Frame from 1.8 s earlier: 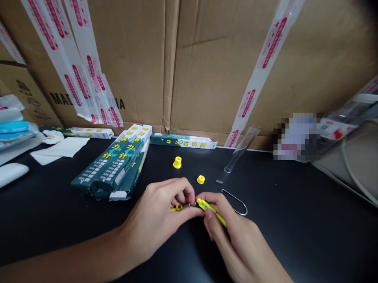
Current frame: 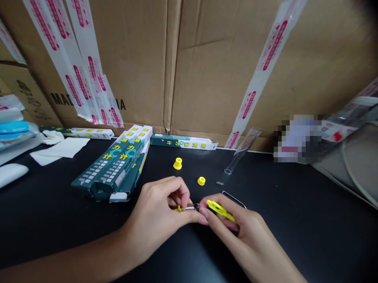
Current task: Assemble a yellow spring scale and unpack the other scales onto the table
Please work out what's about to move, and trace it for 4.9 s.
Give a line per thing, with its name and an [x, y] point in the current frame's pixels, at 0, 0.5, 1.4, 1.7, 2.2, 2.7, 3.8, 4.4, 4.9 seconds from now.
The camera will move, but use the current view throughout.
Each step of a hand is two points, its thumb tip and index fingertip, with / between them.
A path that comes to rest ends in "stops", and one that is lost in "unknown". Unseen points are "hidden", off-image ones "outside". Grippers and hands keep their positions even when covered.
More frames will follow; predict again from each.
yellow slotted plastic rod: [221, 211] [223, 211] [225, 209] [229, 208] [228, 210] [228, 210] [212, 199] [209, 209] [210, 210]
yellow plunger with spring and hook: [180, 208] [181, 208] [183, 210] [200, 207] [181, 213] hidden [177, 210] stops
left hand: [203, 214]/[181, 210] [201, 218]/[196, 207] [200, 214]/[199, 208] [198, 209]/[203, 215] [194, 203]/[203, 212] [196, 204]/[205, 212] [181, 204]/[193, 209] [181, 206]/[191, 211] [181, 207]/[190, 212]
right hand: [202, 209]/[198, 217] [200, 204]/[202, 223] [203, 201]/[208, 224] [205, 200]/[204, 216] [206, 202]/[196, 209] [203, 203]/[196, 213] [208, 201]/[200, 201] [207, 211]/[202, 218] [206, 209]/[202, 219]

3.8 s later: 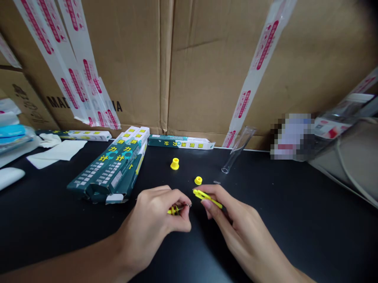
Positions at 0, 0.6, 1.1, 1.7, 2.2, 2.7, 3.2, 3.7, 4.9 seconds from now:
yellow slotted plastic rod: [208, 199] [205, 209] [205, 210] [205, 210] [205, 212] [206, 216] [204, 216] [202, 217] [207, 203]
yellow plunger with spring and hook: [174, 211] [174, 210] [174, 212] [174, 212] [174, 212] [173, 213] [172, 213] [173, 212] [186, 200]
left hand: [178, 205]/[189, 209] [177, 206]/[187, 210] [177, 207]/[186, 212] [176, 209]/[186, 214] [177, 209]/[187, 213] [179, 209]/[189, 211] [188, 215]/[190, 211] [191, 218]/[187, 208] [187, 203]/[189, 203]
right hand: [204, 201]/[196, 201] [202, 211]/[197, 217] [202, 208]/[197, 218] [200, 210]/[195, 219] [200, 210]/[196, 222] [198, 214]/[194, 226] [194, 214]/[193, 225] [193, 216]/[196, 233] [204, 205]/[197, 214]

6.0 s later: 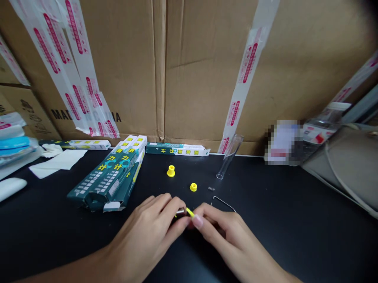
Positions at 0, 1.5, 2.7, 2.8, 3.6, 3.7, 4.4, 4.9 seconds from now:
yellow slotted plastic rod: [191, 214] [199, 215] [180, 217] [180, 217] [184, 210] [186, 211] [194, 207] [195, 212]
yellow plunger with spring and hook: [180, 212] [175, 212] [132, 210] [131, 211] [130, 211] [131, 211] [122, 223] [176, 214]
small metal coil spring: [211, 188] [211, 188] hidden hidden [199, 204] [201, 206] hidden hidden
left hand: [181, 213]/[184, 219] [184, 210]/[187, 212] [180, 215]/[186, 221] [179, 214]/[183, 223] [182, 210]/[188, 213] [184, 212]/[191, 213] [183, 214]/[197, 199] [183, 215]/[188, 210]
right hand: [192, 211]/[193, 236] [201, 218]/[196, 216] [216, 188]/[206, 186] [218, 186]/[210, 187] [201, 205]/[197, 202] [200, 206]/[195, 204] [202, 205]/[199, 201] [200, 209]/[197, 209]

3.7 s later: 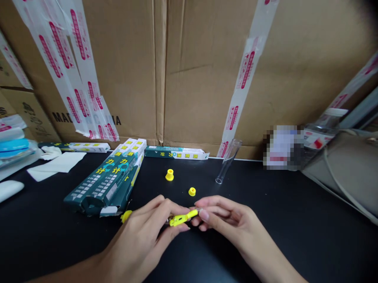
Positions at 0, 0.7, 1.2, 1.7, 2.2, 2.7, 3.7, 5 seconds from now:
yellow slotted plastic rod: [184, 217] [192, 213] [193, 218] [192, 214] [195, 217] [190, 209] [186, 210] [199, 216]
yellow plunger with spring and hook: [128, 216] [119, 229] [174, 219] [172, 218] [120, 222] [165, 222] [168, 219] [172, 216]
clear plastic tube: [228, 162] [228, 162] [228, 162] [228, 162] [228, 162] [228, 162] [228, 186] [228, 217]
left hand: [181, 217]/[189, 219] [181, 220]/[195, 204] [181, 221]/[186, 215] [178, 220]/[182, 219] [183, 220]/[187, 227] [175, 215]/[181, 224] [175, 216]/[180, 222] [178, 219]/[195, 211]
right hand: [198, 212]/[194, 210] [200, 211]/[197, 207] [198, 215]/[195, 215] [199, 208]/[196, 219] [198, 221]/[194, 216] [213, 199]/[220, 189] [212, 191]/[209, 185] [184, 236]/[188, 202]

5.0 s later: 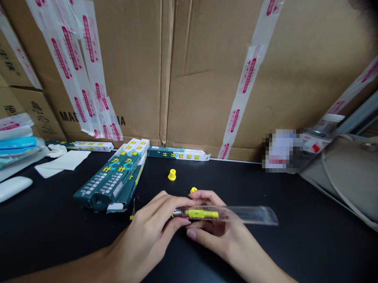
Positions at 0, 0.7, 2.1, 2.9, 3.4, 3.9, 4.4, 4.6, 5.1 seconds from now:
yellow slotted plastic rod: [203, 214] [195, 185] [194, 171] [173, 145] [171, 136] [161, 138] [168, 142] [158, 144] [154, 145]
yellow plunger with spring and hook: [176, 213] [170, 203] [171, 211] [180, 188] [179, 179] [175, 180] [178, 182] [174, 182] [174, 187]
clear plastic tube: [230, 215] [218, 170] [208, 159] [175, 156] [176, 165] [171, 167] [175, 168] [168, 167] [168, 173]
left hand: [182, 216]/[199, 209] [182, 200]/[186, 183] [193, 183]/[187, 174] [188, 190]/[183, 182] [186, 189]/[183, 182] [189, 193]/[185, 180] [189, 193]/[189, 181] [187, 190]/[188, 190] [187, 194]/[190, 195]
right hand: [188, 231]/[191, 200] [158, 224]/[159, 219] [165, 217]/[163, 208] [181, 206]/[173, 196] [184, 210]/[175, 200] [182, 208]/[173, 220] [182, 206]/[172, 224] [180, 208]/[171, 214] [182, 208]/[177, 224]

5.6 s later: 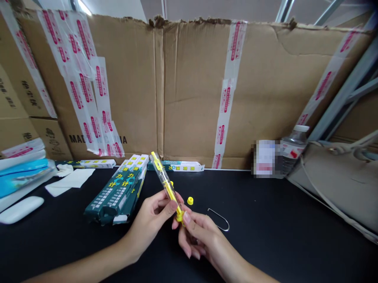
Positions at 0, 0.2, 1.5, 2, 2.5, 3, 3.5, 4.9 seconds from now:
yellow slotted plastic rod: [157, 162] [150, 166] [145, 172] [144, 168] [157, 166] [172, 169] [173, 168] [188, 176]
yellow plunger with spring and hook: [172, 195] [168, 196] [171, 202] [166, 198] [171, 200] [174, 202] [175, 204] [172, 210]
clear plastic tube: [167, 185] [162, 185] [161, 189] [158, 186] [166, 188] [173, 191] [174, 193] [177, 196]
large yellow end cap: [171, 185] [171, 185] [171, 185] [171, 185] [171, 185] [171, 185] [171, 185] [201, 192]
left hand: [183, 199]/[184, 203] [181, 198]/[179, 200] [181, 203]/[182, 206] [176, 196]/[177, 199] [178, 203]/[181, 201] [175, 207]/[180, 210] [173, 209]/[181, 213] [171, 217]/[177, 217]
right hand: [181, 208]/[174, 230] [179, 210]/[170, 228] [174, 218]/[173, 223] [179, 218]/[182, 200] [178, 219]/[181, 204] [182, 230]/[180, 204] [199, 201]/[192, 192] [204, 195]/[200, 186]

